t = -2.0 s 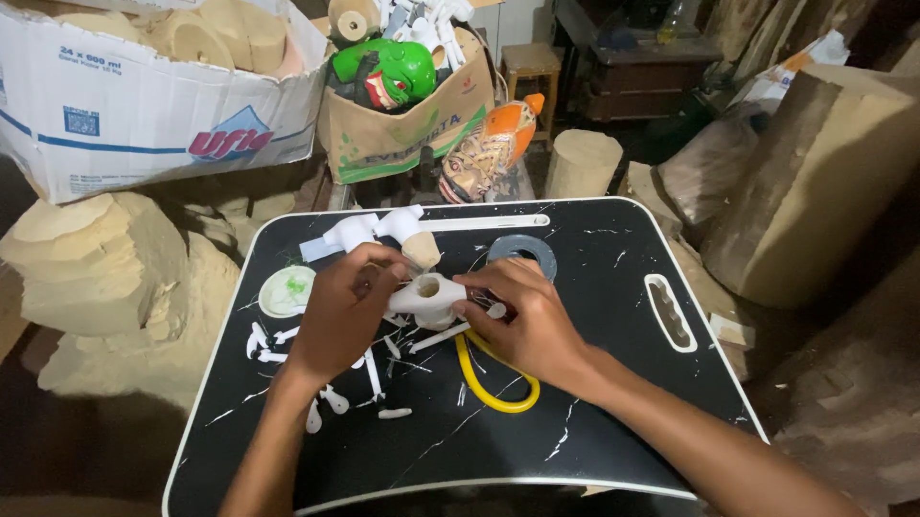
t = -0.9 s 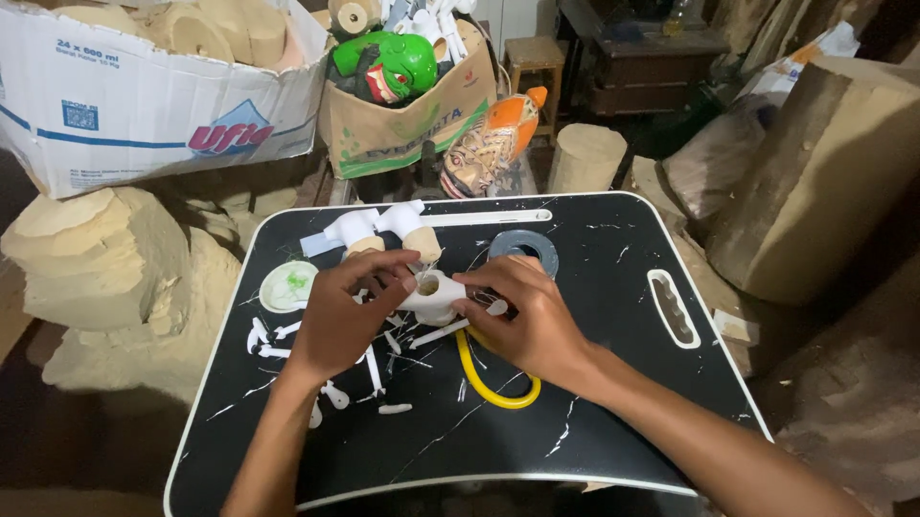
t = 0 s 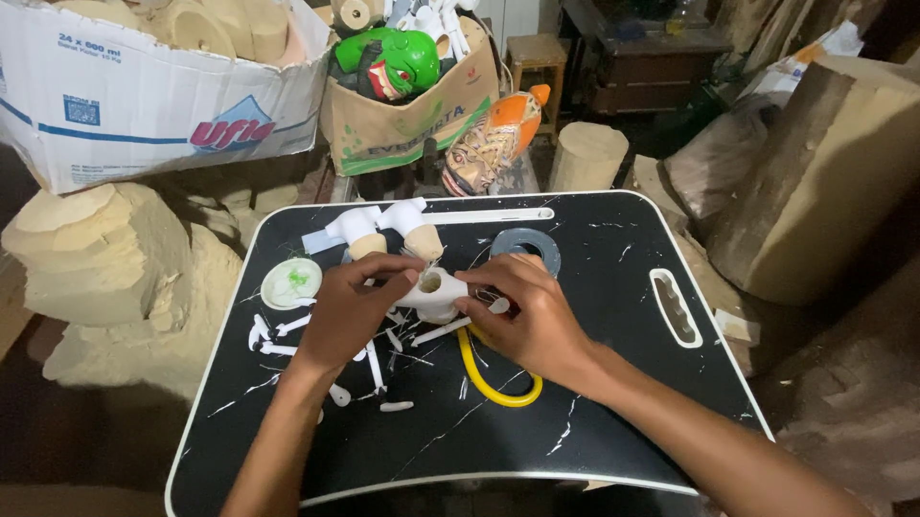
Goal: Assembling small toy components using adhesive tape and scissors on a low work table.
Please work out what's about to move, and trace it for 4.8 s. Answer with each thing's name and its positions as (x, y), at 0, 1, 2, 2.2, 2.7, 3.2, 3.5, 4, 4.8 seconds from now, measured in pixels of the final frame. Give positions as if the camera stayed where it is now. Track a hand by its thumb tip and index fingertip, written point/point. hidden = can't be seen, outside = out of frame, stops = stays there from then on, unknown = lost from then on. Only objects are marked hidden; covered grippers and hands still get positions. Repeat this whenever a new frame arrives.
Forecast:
thin white string: (428, 267) (413, 266) (395, 260) (391, 260) (358, 279) (347, 284) (343, 283) (313, 266) (395, 289)
left hand: (412, 272)/(421, 255) (393, 252)/(406, 256) (350, 242)/(359, 246) (343, 243)/(354, 244) (307, 247)/(316, 246) (276, 248)/(285, 242) (293, 249)/(297, 245) (221, 257)/(224, 249) (398, 302)/(395, 282)

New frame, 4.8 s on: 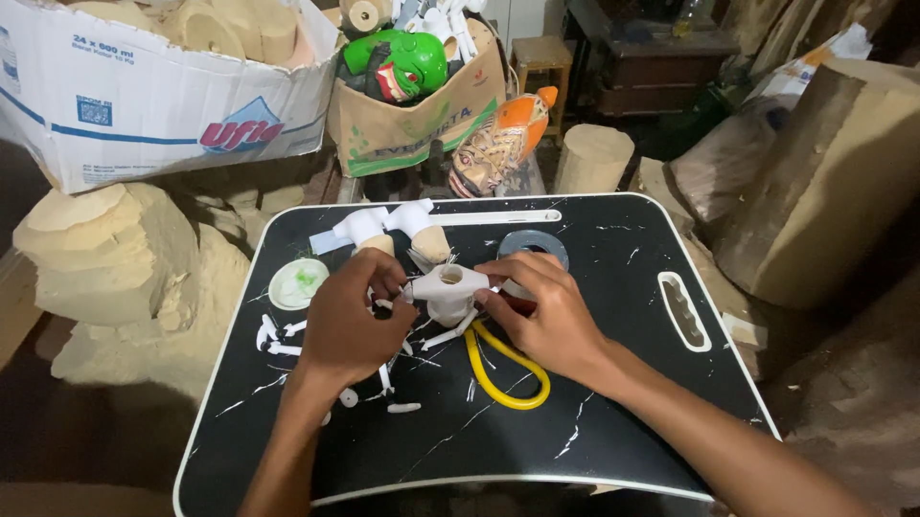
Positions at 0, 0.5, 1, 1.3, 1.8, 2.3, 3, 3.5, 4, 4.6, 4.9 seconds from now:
white puppet torso with jointed arm: (448, 290) (453, 290) (460, 294) (460, 300) (479, 360) stops
thin white string: (402, 290) (432, 293) (467, 296) (470, 292) (472, 301) (471, 289) (467, 275) (469, 291) (469, 295) (472, 307) (471, 310)
left hand: (406, 303)/(402, 283) (420, 272)/(422, 261) (454, 295)/(463, 291) (453, 290)/(461, 288) (451, 293)/(453, 290) (458, 288)/(458, 288) (451, 281)/(453, 276) (464, 300)/(469, 295) (451, 288)/(464, 284) (468, 306)/(477, 298) (464, 312)/(473, 308)
right hand: (478, 293)/(473, 268) (480, 294)/(476, 267) (467, 306)/(467, 269) (477, 291)/(473, 283) (476, 301)/(474, 266) (486, 295)/(479, 286) (490, 290)/(478, 283) (480, 303)/(470, 296) (484, 299)/(472, 290) (483, 314)/(471, 309) (479, 315)/(469, 313)

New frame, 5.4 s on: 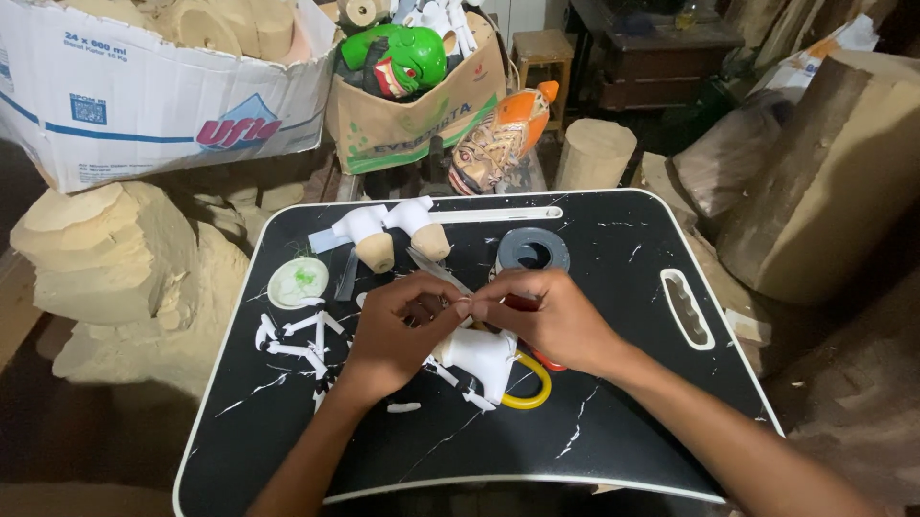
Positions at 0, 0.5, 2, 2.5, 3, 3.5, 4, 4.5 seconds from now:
thin white string: (469, 303) (468, 304) (473, 309) (479, 322) (487, 321) (474, 302) stops
left hand: (458, 311)/(459, 305) (465, 308)/(465, 300) (463, 313)/(465, 302) (457, 317)/(460, 309) (466, 322)/(461, 297) (468, 317)/(467, 294) (463, 329)/(479, 302) (463, 303)/(470, 298)
right hand: (477, 312)/(463, 308) (480, 311)/(467, 299) (483, 307)/(478, 304) (479, 309)/(468, 302) (484, 309)/(474, 298) (481, 301)/(469, 291) (492, 287)/(483, 281) (472, 324)/(461, 308)

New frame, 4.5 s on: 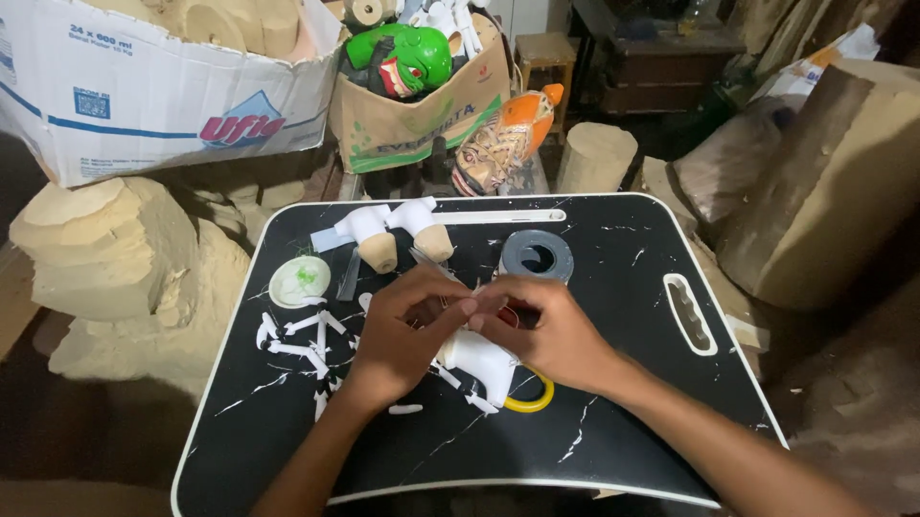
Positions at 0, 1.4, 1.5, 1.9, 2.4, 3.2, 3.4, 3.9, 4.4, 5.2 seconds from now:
left hand: (467, 304)/(474, 299) (460, 291)/(467, 290) (461, 292)/(470, 292) (469, 298)/(475, 292) (466, 304)/(474, 303) (475, 307)/(481, 307) (474, 311)/(481, 307) (465, 309)/(476, 296) (468, 306)/(478, 290) (441, 283)/(445, 284)
right hand: (476, 325)/(465, 309) (489, 298)/(478, 291) (486, 303)/(475, 295) (486, 307)/(472, 298) (488, 312)/(478, 295) (484, 315)/(476, 303) (486, 318)/(477, 309) (485, 319)/(475, 312) (487, 309)/(478, 297) (492, 304)/(478, 298)

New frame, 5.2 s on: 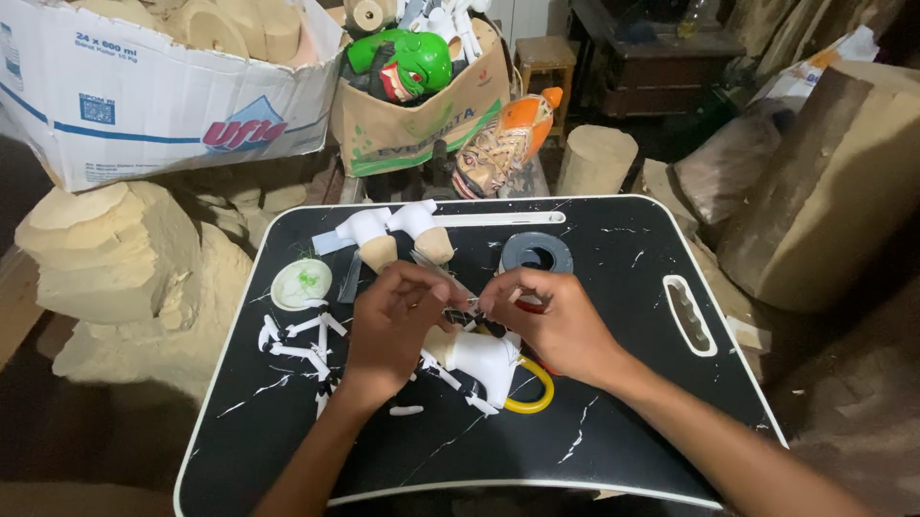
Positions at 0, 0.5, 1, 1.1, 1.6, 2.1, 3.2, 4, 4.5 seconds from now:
left hand: (442, 285)/(446, 286) (459, 306)/(463, 295) (458, 296)/(464, 296) (456, 295)/(460, 291) (451, 291)/(457, 288) (464, 302)/(471, 298) (437, 277)/(446, 275) (467, 307)/(479, 298) (467, 312)/(474, 305)

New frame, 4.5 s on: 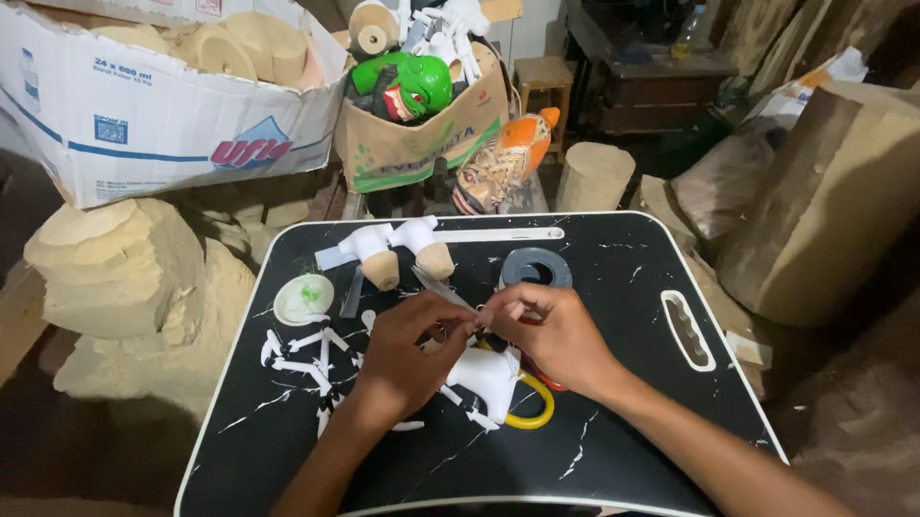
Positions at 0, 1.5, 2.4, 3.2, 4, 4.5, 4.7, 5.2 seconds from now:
thin white string: (477, 313) (485, 333) (479, 330) (475, 320) (489, 306) (511, 297) (516, 296) hidden
left hand: (467, 324)/(474, 318) (464, 319)/(475, 315) (469, 323)/(470, 310) (475, 331)/(479, 322) (472, 334)/(474, 338) (493, 369)/(493, 345) (502, 401)/(494, 331) (512, 435)/(501, 312)
right hand: (487, 325)/(479, 311) (487, 317)/(474, 310) (488, 332)/(479, 326) (489, 320)/(476, 310) (511, 295)/(497, 288) (535, 278)/(526, 262) (536, 283)/(525, 268) (522, 331)/(493, 315)

